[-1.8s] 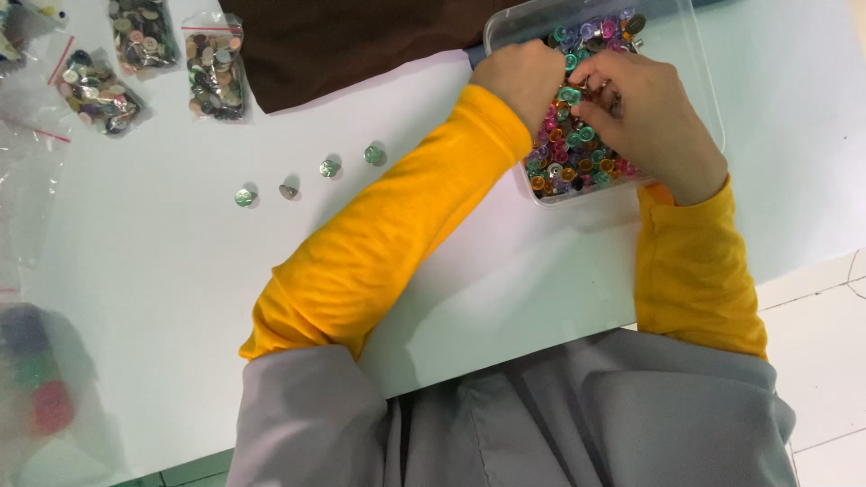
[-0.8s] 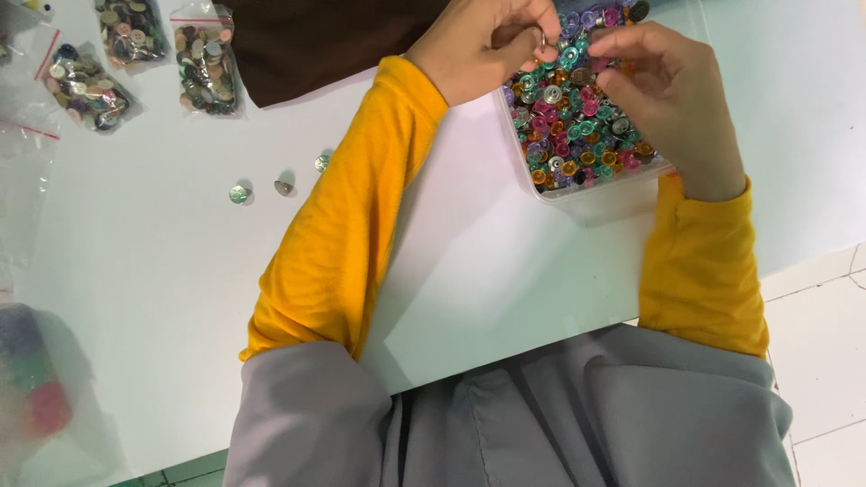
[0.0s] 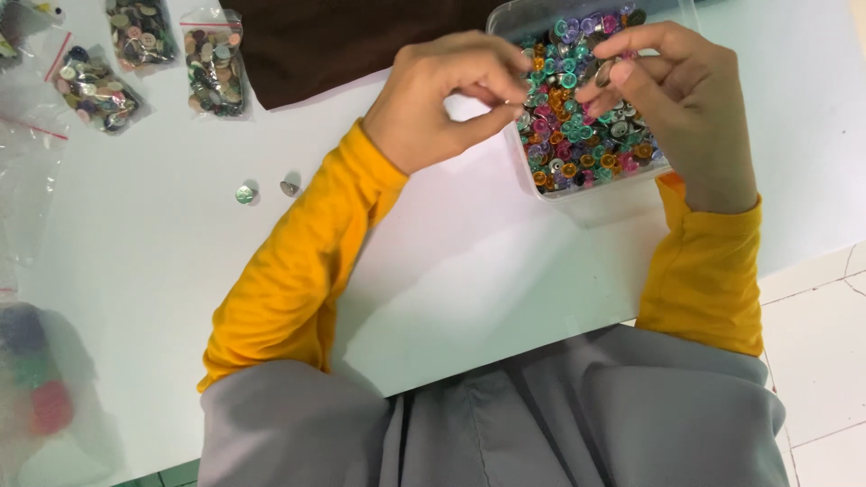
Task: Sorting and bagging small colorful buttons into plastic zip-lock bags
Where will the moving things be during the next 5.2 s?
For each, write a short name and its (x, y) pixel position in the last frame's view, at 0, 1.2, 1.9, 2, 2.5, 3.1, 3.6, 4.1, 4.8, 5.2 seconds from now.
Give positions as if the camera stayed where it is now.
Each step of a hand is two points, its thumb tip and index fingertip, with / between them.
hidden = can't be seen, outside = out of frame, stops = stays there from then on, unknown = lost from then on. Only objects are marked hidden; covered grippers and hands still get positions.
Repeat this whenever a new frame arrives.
silver metal button: (518, 104) (346, 189) (343, 192) stops
silver metal button: (605, 72) (388, 174) stops
silver metal button: hidden hidden hidden hidden hidden hidden hidden (551, 106) (297, 236) (247, 240)
silver metal button: hidden hidden hidden hidden hidden hidden (588, 82) (564, 97) (452, 193) (329, 231)
left hand: (520, 109)/(516, 103) (337, 207)/(335, 207) (351, 219)/(342, 211) (360, 222)/(354, 213) (531, 135)/(535, 118) (530, 109)/(529, 109) (554, 136)/(535, 132) (557, 117)/(550, 110) (285, 239)/(281, 228) (242, 244)/(236, 234)
right hand: (611, 59)/(596, 56) (378, 195)/(369, 192) (375, 202)/(371, 190) (380, 215)/(376, 201) (556, 110)/(564, 133) (553, 112)/(555, 111) (617, 80)/(590, 71) (576, 111)/(565, 98) (423, 227)/(420, 200) (293, 245)/(280, 233)

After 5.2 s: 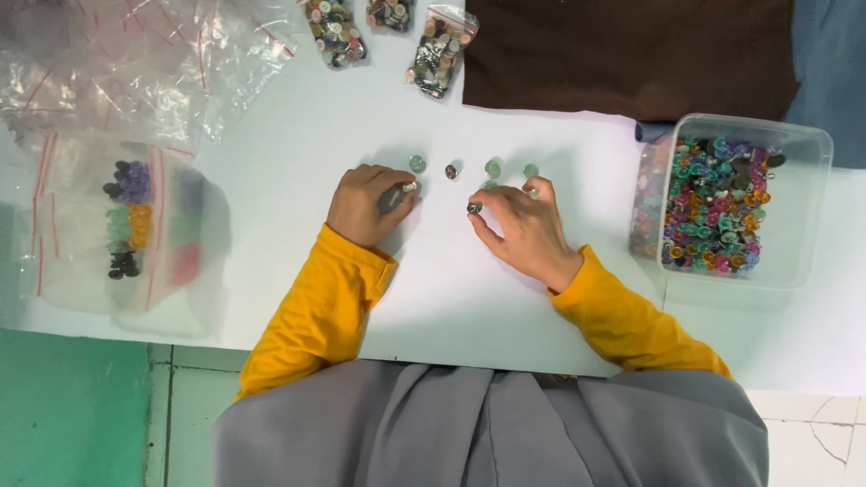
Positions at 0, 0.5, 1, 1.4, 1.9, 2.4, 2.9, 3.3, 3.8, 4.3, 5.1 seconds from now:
silver metal button: (474, 207) (455, 188) stops
left hand: (414, 190)/(413, 180) (415, 188)/(413, 179) (415, 193)/(409, 173) (415, 194)/(409, 174) (422, 194)/(411, 167) (705, 235)/(742, 196) (685, 196)/(724, 169) (725, 173)/(740, 155) (694, 209)/(729, 173) (699, 194)/(728, 184) (748, 164)/(765, 158)
right hand: (472, 210)/(474, 198) (453, 190)/(453, 193) (465, 175)/(452, 171) (457, 167)/(448, 166) (489, 175)/(483, 172) (722, 241)/(751, 180) (708, 230)/(750, 174) (780, 212)/(782, 183) (805, 209)/(795, 179) (733, 218)/(741, 195) (761, 199)/(762, 181)

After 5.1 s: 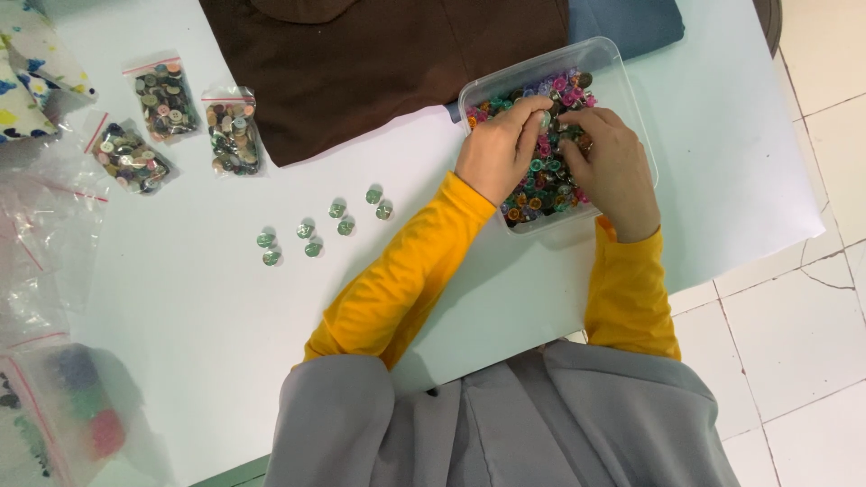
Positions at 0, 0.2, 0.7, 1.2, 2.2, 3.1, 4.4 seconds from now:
silver metal button: (313, 248) (313, 248) (313, 248) (313, 248) hidden hidden (296, 263)
silver metal button: (544, 120) (541, 120) (543, 121) (549, 123) (213, 282) (225, 278) (226, 271)
silver metal button: hidden hidden (571, 134) (577, 129) (231, 262) stops
left hand: (535, 116)/(548, 102) (530, 121)/(546, 101) (541, 133)/(552, 101) (550, 134)/(553, 111) (211, 292)/(207, 284) (230, 283)/(212, 288) (234, 282)/(201, 269)
right hand: (570, 137)/(562, 121) (566, 142)/(559, 125) (571, 143)/(566, 129) (583, 134)/(575, 123) (225, 275)/(205, 273) (216, 270)/(204, 263) (290, 271)/(286, 264)

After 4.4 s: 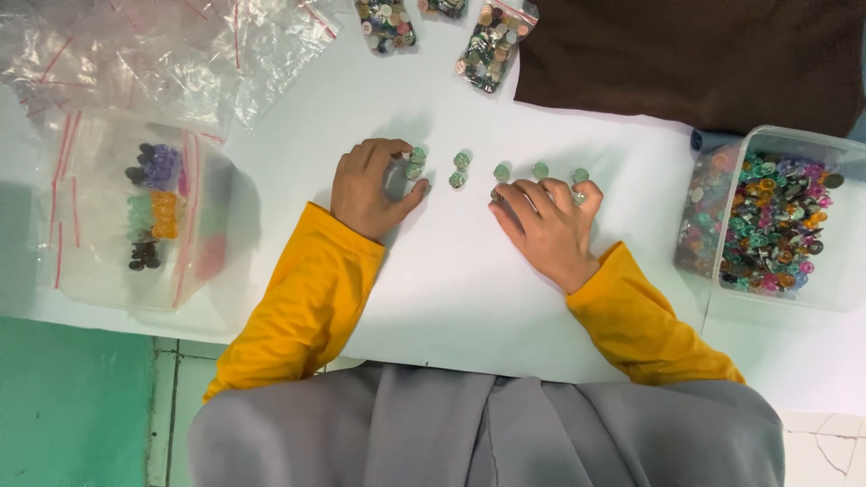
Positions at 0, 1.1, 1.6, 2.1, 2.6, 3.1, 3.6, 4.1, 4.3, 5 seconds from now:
small clear zip-lock bag: hidden hidden hidden hidden hidden hidden hidden (438, 202) (468, 235) (474, 229)
small clear zip-lock bag: hidden hidden hidden hidden hidden hidden hidden (415, 123) (417, 127) (357, 101)
left hand: (423, 179)/(408, 151) (456, 187)/(461, 179) (460, 189)/(461, 178) (465, 195)/(463, 188) (278, 107)/(266, 79) (267, 74)/(259, 53) (281, 64)/(229, 15) (432, 143)/(432, 83) (418, 110)/(413, 96) (352, 91)/(339, 82)
right hand: (495, 200)/(500, 192) (543, 195)/(543, 191) (556, 193)/(547, 196) (539, 200)/(539, 192) (372, 163)/(354, 126) (290, 49)/(266, 8) (265, 45)/(239, 23) (436, 154)/(438, 160) (474, 120)/(466, 102) (459, 216)/(470, 230)

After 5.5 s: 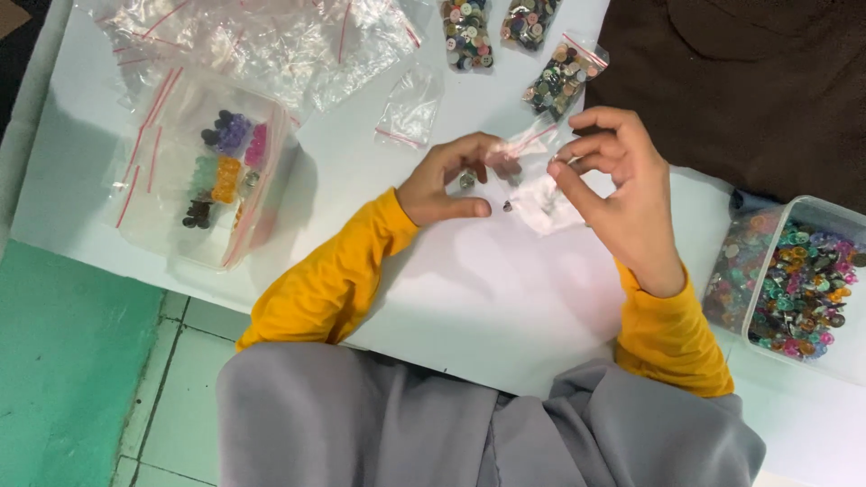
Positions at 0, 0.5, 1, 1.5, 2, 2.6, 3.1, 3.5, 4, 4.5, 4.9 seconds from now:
silver metal button: (515, 181) (515, 181) (515, 181) (515, 181) (515, 181) (515, 181) (515, 181) (511, 183) (507, 186) (540, 170) hidden
silver metal button: (509, 206) (509, 206) (509, 206) (509, 206) (509, 206) (509, 206) (509, 206) (509, 206) (506, 200) (544, 179) hidden
silver metal button: (465, 181) (465, 181) (465, 181) (465, 181) (465, 181) (465, 181) (553, 152) (512, 161) (459, 168) hidden hidden
silver metal button: hidden hidden hidden hidden hidden hidden (549, 145) (514, 154) (461, 163) hidden hidden
small clear zip-lock bag: (541, 183) (501, 187) (498, 188) (502, 190) (497, 196) (461, 128) (476, 152) (491, 173) (458, 139) (517, 191) (541, 168)
left hand: (491, 212)/(509, 151) (499, 171)/(499, 164) (523, 202)/(515, 142) (514, 204)/(515, 165) (511, 210)/(500, 176) (476, 140)/(463, 88) (470, 147)/(502, 119) (487, 172)/(515, 146) (438, 97)/(484, 96) (505, 178)/(538, 163) (509, 141)/(560, 144)
right hand: (549, 166)/(576, 127) (533, 166)/(528, 155) (513, 179)/(514, 176) (513, 175)/(517, 162) (512, 177)/(510, 170) (486, 190)/(473, 165) (550, 157)/(550, 137) (531, 164)/(518, 152) (513, 198)/(502, 203) (553, 179)/(544, 170) (595, 158)/(590, 146)

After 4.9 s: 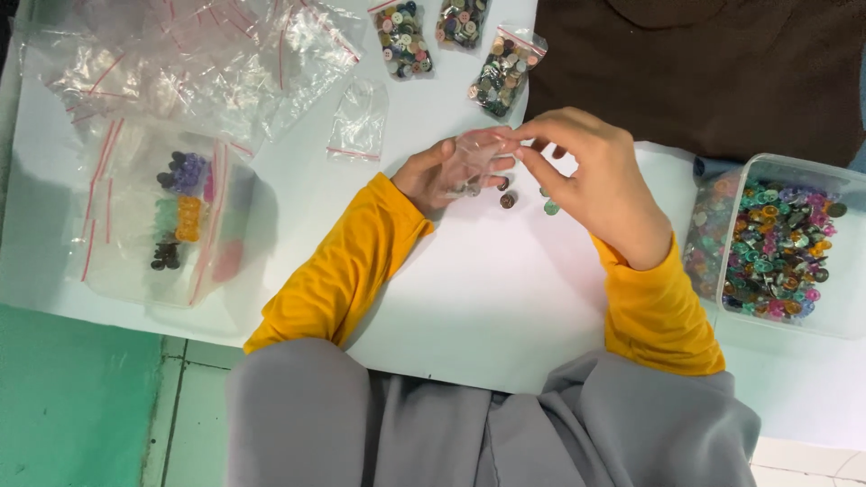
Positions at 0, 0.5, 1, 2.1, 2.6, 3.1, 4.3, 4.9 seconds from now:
silver metal button: (503, 183) (496, 188) (495, 165) hidden hidden hidden hidden hidden
silver metal button: (545, 191) hidden hidden (599, 178) hidden hidden hidden hidden
silver metal button: (580, 198) (580, 198) hidden hidden (594, 199) (625, 153) hidden hidden
silver metal button: (551, 207) hidden hidden (598, 182) hidden hidden hidden hidden
silver metal button: (585, 215) (585, 215) (585, 215) (585, 215) (587, 216) (608, 155) hidden hidden
silver metal button: (507, 200) (497, 201) (497, 174) hidden hidden hidden hidden hidden
small clear zip-lock bag: (470, 165) (452, 142) (472, 183) (554, 202) (516, 151) (544, 179) (563, 143) (564, 135)
left hand: (448, 141)/(502, 136) (424, 109)/(479, 107) (469, 180)/(506, 154) (540, 194)/(580, 185) (498, 123)/(545, 114) (538, 180)/(572, 153) (548, 166)/(550, 153) (554, 174)/(549, 139)
right hand: (520, 147)/(511, 137) (504, 206)/(496, 205) (509, 169)/(487, 167) (600, 183)/(598, 173) (586, 217)/(593, 192) (608, 158)/(622, 144) (569, 146)/(572, 159) (568, 152)/(565, 147)

